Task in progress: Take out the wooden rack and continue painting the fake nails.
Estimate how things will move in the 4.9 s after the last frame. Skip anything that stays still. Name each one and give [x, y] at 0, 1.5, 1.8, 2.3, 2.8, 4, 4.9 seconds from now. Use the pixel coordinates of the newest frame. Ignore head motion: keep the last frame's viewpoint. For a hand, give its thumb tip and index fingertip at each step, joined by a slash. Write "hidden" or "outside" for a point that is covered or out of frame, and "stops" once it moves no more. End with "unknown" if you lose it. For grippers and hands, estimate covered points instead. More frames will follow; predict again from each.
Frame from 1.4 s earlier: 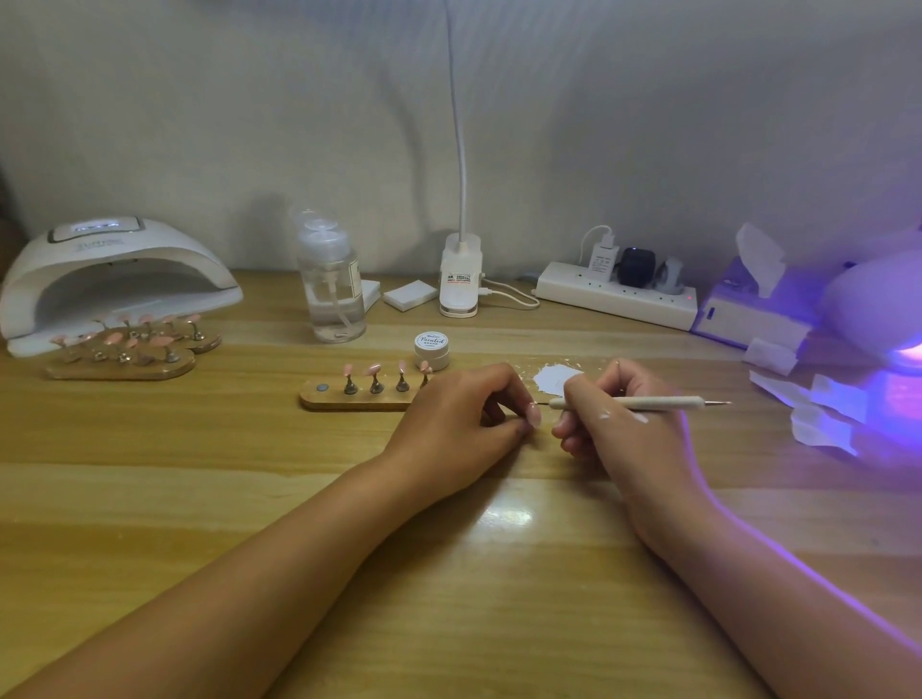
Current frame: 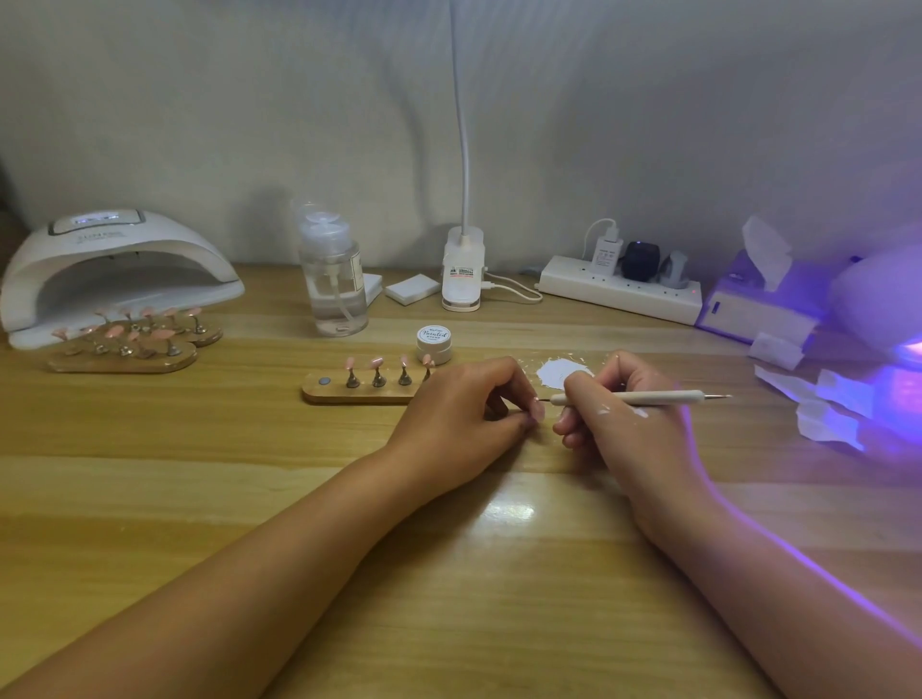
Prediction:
white dotting pen: [634, 398] [645, 382] [678, 374] [642, 398] [637, 400] [644, 395] [634, 404]
right hand: [567, 386]/[585, 401] [599, 350]/[621, 379] [641, 315]/[652, 338] [566, 384]/[595, 403] [563, 394]/[584, 406] [568, 339]/[572, 371] [559, 392]/[578, 404]

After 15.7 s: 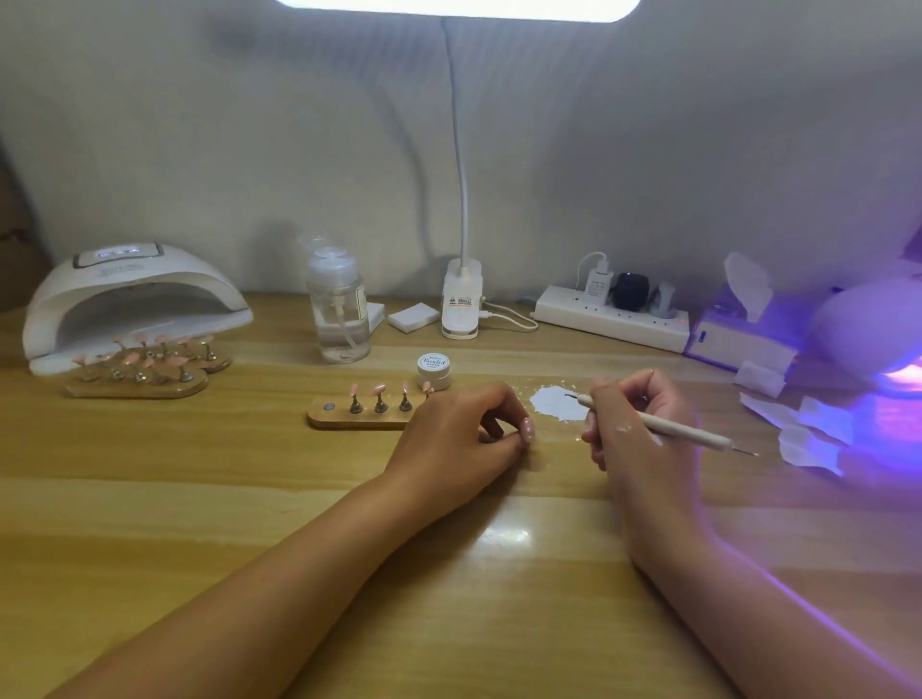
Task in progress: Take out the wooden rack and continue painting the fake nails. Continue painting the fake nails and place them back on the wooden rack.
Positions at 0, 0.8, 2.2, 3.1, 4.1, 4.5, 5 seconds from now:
white dotting pen: [660, 425] [666, 425] [655, 424] [663, 410] [635, 410] [622, 413] [617, 414]
pink fake nail on metal stand: [527, 431] [337, 312] hidden [327, 395] stops
pink fake nail on metal stand: [354, 398] [354, 398] [352, 396] [539, 408] [540, 435] stops
left hand: [524, 431]/[532, 433] [348, 327]/[343, 319] [363, 399]/[355, 393] [539, 424]/[545, 422] [540, 441]/[548, 441] stops
right hand: [596, 376]/[607, 401] [598, 376]/[614, 408] [590, 382]/[608, 415] [612, 389]/[627, 402] [585, 380]/[607, 393] [593, 400]/[608, 411] [592, 399]/[606, 414]

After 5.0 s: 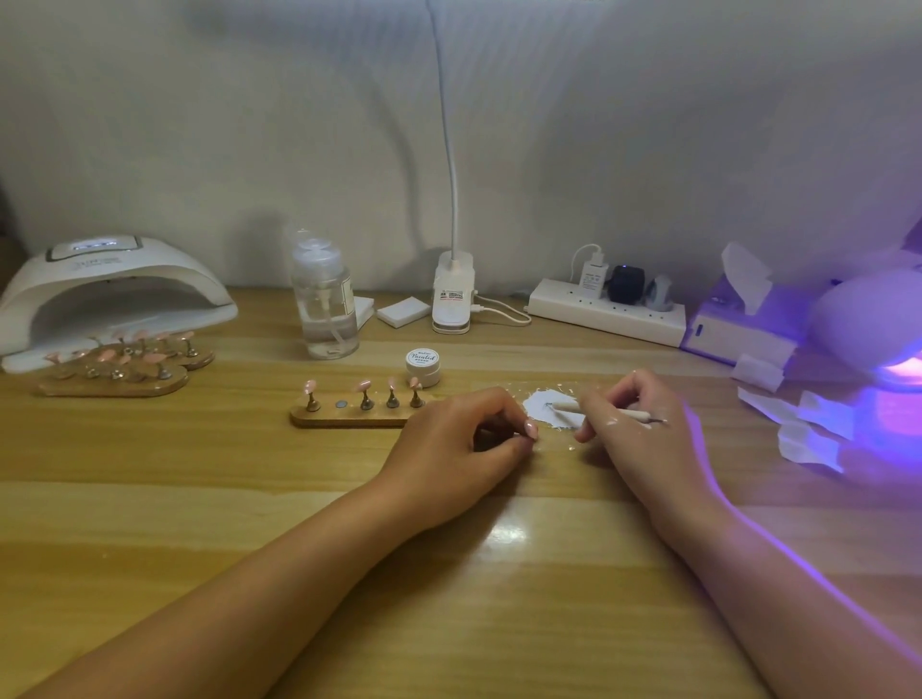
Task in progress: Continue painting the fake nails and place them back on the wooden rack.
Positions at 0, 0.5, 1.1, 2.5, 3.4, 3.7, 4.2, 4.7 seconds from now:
white dotting pen: [611, 412] [628, 400] [633, 419] [616, 423] stops
pink fake nail on metal stand: [530, 431] [515, 410] [520, 434] stops
left hand: [529, 439]/[539, 434] [511, 415]/[523, 416] [519, 440]/[526, 435] stops
right hand: [585, 397]/[599, 412] [618, 357]/[619, 382] [553, 371]/[564, 393] [540, 411]/[560, 423] [550, 407]/[566, 420] [548, 413]/[570, 429] stops

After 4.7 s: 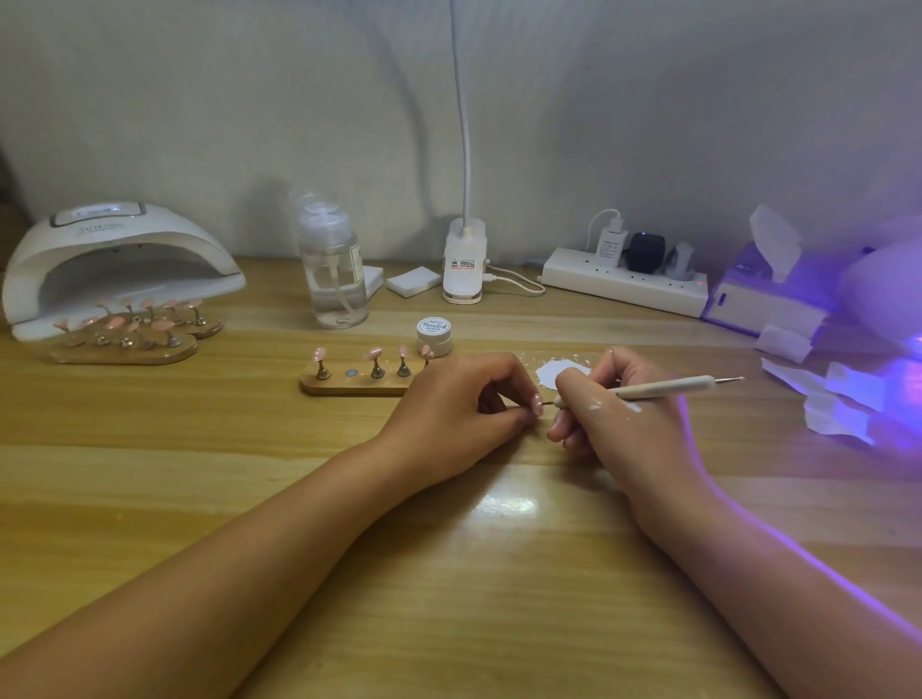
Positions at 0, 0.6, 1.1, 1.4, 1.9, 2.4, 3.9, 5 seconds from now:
white dotting pen: [643, 391] [641, 391] [664, 389] [664, 367] [635, 385] [651, 373] [643, 391] [647, 390]
right hand: [560, 387]/[582, 398] [558, 388]/[579, 400] [578, 363]/[604, 385] [612, 332]/[617, 352] [590, 367]/[607, 383] [611, 321]/[617, 323] [567, 382]/[588, 396] [566, 372]/[588, 390]

